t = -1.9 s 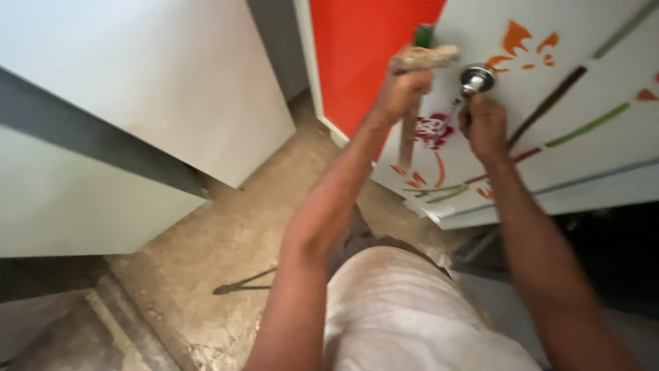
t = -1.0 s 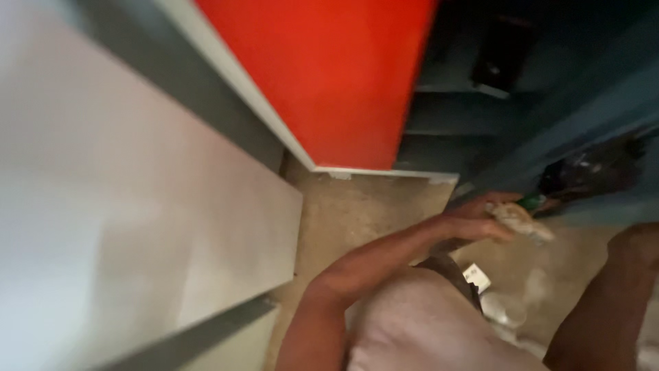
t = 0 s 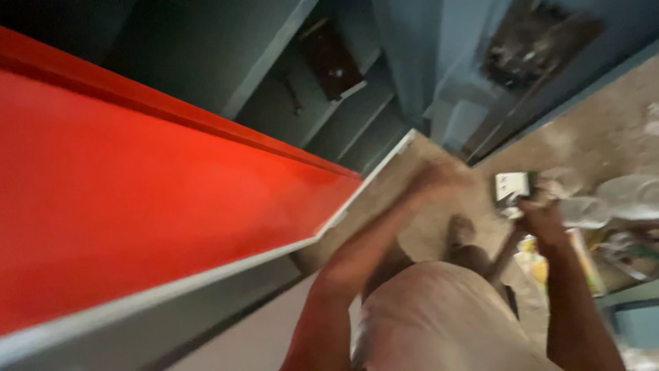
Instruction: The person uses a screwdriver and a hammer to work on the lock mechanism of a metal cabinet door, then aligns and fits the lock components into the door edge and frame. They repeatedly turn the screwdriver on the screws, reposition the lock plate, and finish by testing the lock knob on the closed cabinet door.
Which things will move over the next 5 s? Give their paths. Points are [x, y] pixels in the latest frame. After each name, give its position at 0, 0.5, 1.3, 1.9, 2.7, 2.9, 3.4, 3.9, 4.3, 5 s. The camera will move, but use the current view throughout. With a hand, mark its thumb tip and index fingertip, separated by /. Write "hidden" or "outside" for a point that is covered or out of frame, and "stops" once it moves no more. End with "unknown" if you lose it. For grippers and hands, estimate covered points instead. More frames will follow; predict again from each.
wooden-handled hammer: [525, 225] [506, 320] [444, 273] stops
green-handled screwdriver: [532, 188] [485, 304] [480, 249] [447, 187] [469, 230] [478, 224] [534, 159] [609, 73] [554, 122] [480, 188]
blue-grey metal lock cover: [332, 60] [320, 59] [367, 114] [383, 156] [430, 182] [436, 203] [492, 125] [549, 60] [564, 79] [524, 53]
left hand: [474, 170]/[470, 158] [335, 93]/[331, 89] [361, 182]/[365, 171] [380, 189]/[376, 173] [389, 186]/[389, 185] [408, 188]/[411, 184] [493, 47]/[500, 41] [421, 80]/[416, 71] [339, 95]/[340, 97] [432, 157]/[443, 157]
right hand: [504, 204]/[507, 190] [467, 301]/[479, 294] [468, 245]/[483, 254] [424, 191]/[427, 183] [462, 221]/[452, 220] [476, 202]/[471, 211] [501, 136]/[530, 125] [574, 67]/[580, 89] [595, 115]/[577, 120] [471, 211]/[467, 190]

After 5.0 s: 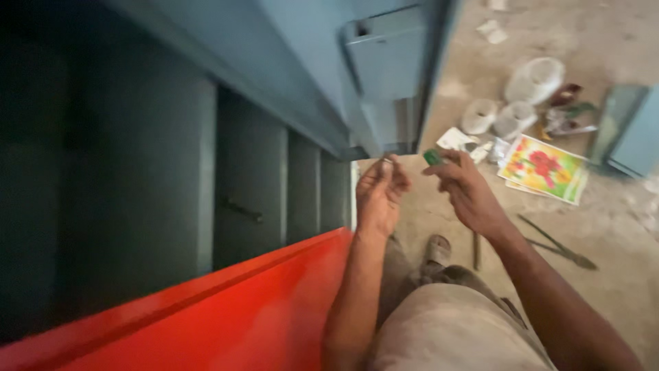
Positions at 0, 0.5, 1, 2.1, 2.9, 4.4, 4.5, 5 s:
green-handled screwdriver: [438, 161] [474, 165] [453, 170] hidden [426, 159] stops
blue-grey metal lock cover: [387, 57] [387, 57] [387, 57] [378, 48] [391, 13] [404, 4] [401, 5] [396, 11]
small metal screw: [387, 160] [440, 178] hidden hidden [428, 7] outside outside [391, 16]
left hand: [385, 168]/[392, 161] [422, 184]/[432, 181] [390, 130]/[363, 99] [415, 68]/[336, 64] [438, 20]/[346, 20] [417, 24]/[366, 30] [414, 25]/[364, 30] [406, 35]/[364, 43]
right hand: [448, 181]/[431, 170] [457, 185]/[454, 178] [438, 165]/[435, 167] [421, 148]/[423, 142] [428, 30]/[430, 23] [404, 10]/[409, 1] [399, 12]/[403, 2] [390, 22]/[393, 12]

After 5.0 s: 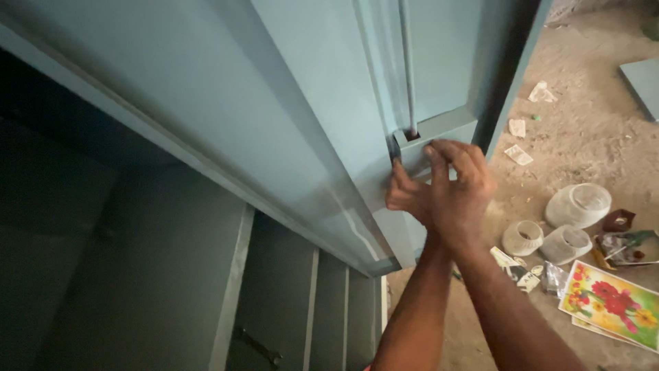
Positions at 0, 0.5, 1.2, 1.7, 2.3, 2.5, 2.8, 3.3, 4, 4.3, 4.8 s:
blue-grey metal lock cover: [435, 142] [422, 151] [413, 149] [411, 149] [405, 147] [401, 149] [401, 148] [397, 149] [422, 162] [422, 162] [425, 175]
left hand: [442, 160]/[400, 166] [440, 166]/[399, 171] [437, 195]/[405, 189] [441, 197]/[413, 189] [435, 197]/[412, 189] [433, 197]/[411, 190] [429, 194]/[409, 188] [418, 195]/[415, 188] [419, 216]/[374, 203] [418, 250]/[429, 240] [398, 177]/[398, 159]
right hand: [433, 153]/[436, 145] [427, 164]/[427, 155] [407, 161]/[417, 151] [391, 166]/[413, 157] [398, 163]/[412, 159] [398, 162]/[407, 160] [386, 169]/[409, 159] [382, 167]/[403, 157] [437, 205]/[436, 206] [438, 270]/[430, 257] [468, 187]/[461, 185]

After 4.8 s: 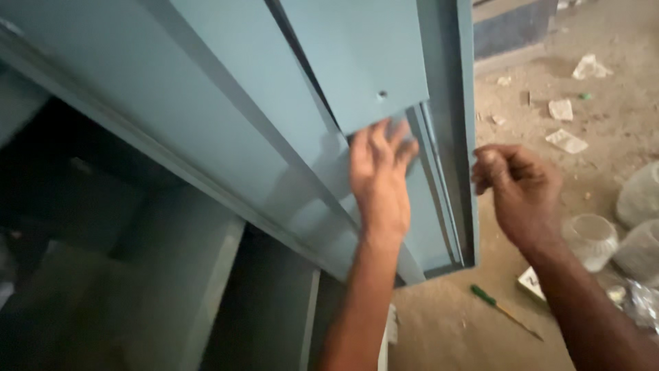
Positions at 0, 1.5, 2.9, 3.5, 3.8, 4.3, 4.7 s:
blue-grey metal lock cover: [360, 57] [363, 37] [366, 19] [373, 32] [369, 35] [356, 27] [363, 28]
small metal screw: hidden [444, 123] [392, 45] [450, 61] [450, 89] [447, 102] [397, 68]
left hand: [379, 142]/[382, 124] [369, 65]/[384, 64] [391, 55]/[413, 46] [395, 58]/[409, 53] [391, 67]/[400, 60] [384, 60]/[385, 49] [387, 58]/[398, 55]
right hand: [486, 159]/[478, 159] [453, 128]/[449, 121] [402, 54]/[402, 45] [453, 67]/[454, 66] [453, 98]/[456, 93] [449, 111]/[450, 99] [407, 70]/[406, 65]

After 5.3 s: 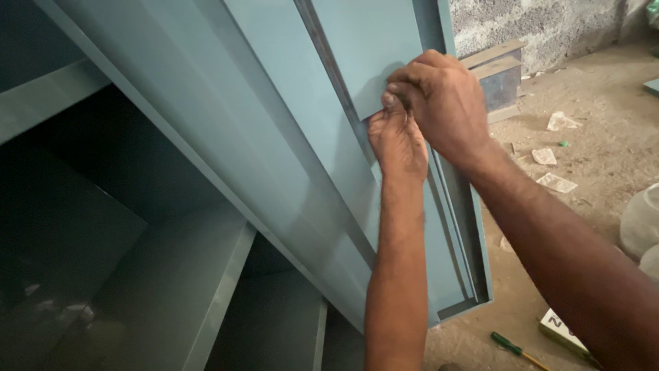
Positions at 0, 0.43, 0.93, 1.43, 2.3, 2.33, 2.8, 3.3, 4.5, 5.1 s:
green-handled screwdriver: [524, 355] [524, 355] [524, 355] [524, 355] [524, 355] [524, 355] [524, 355] [528, 370] [491, 127] hidden
blue-grey metal lock cover: [369, 52] [367, 49] [368, 56] [371, 59] [364, 90] [358, 97] hidden hidden [371, 44] [376, 49]
left hand: [388, 95]/[405, 83] [385, 93]/[403, 82] [390, 94]/[399, 88] [388, 98]/[396, 91] stops
right hand: [396, 87]/[397, 83] [392, 91]/[394, 81] [383, 84]/[397, 87] [379, 95]/[406, 80] unknown

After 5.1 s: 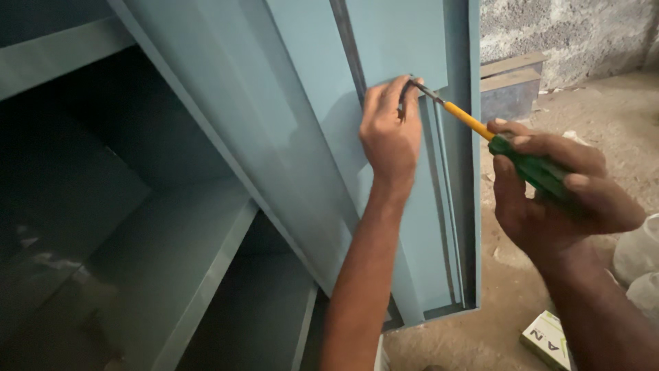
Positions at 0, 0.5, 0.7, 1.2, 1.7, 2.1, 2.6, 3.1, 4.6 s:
green-handled screwdriver: [496, 140] [469, 131] [479, 123] [495, 100] [497, 98] [485, 91] [509, 127] [511, 135] [460, 234]
blue-grey metal lock cover: [398, 43] [402, 49] [404, 48] [404, 48] [404, 48] [404, 48] [411, 43] [406, 27] [389, 151]
small metal screw: [411, 78] [416, 76] [413, 75] [403, 72] [411, 65] [398, 66] [407, 77] [408, 68] [408, 68]
left hand: [414, 86]/[406, 75] [417, 83]/[411, 69] [446, 97]/[433, 78] [503, 82]/[507, 64] [515, 78]/[514, 63] [485, 82]/[493, 60] [435, 88]/[424, 79] [432, 72]/[436, 61] [414, 216]/[414, 207]
right hand: [499, 155]/[565, 174] [502, 167]/[528, 144] [509, 158]/[532, 130] [561, 131]/[568, 108] [555, 143]/[555, 120] [529, 124]/[568, 81] [536, 121]/[555, 102] [522, 147]/[515, 128] [465, 295]/[469, 272]

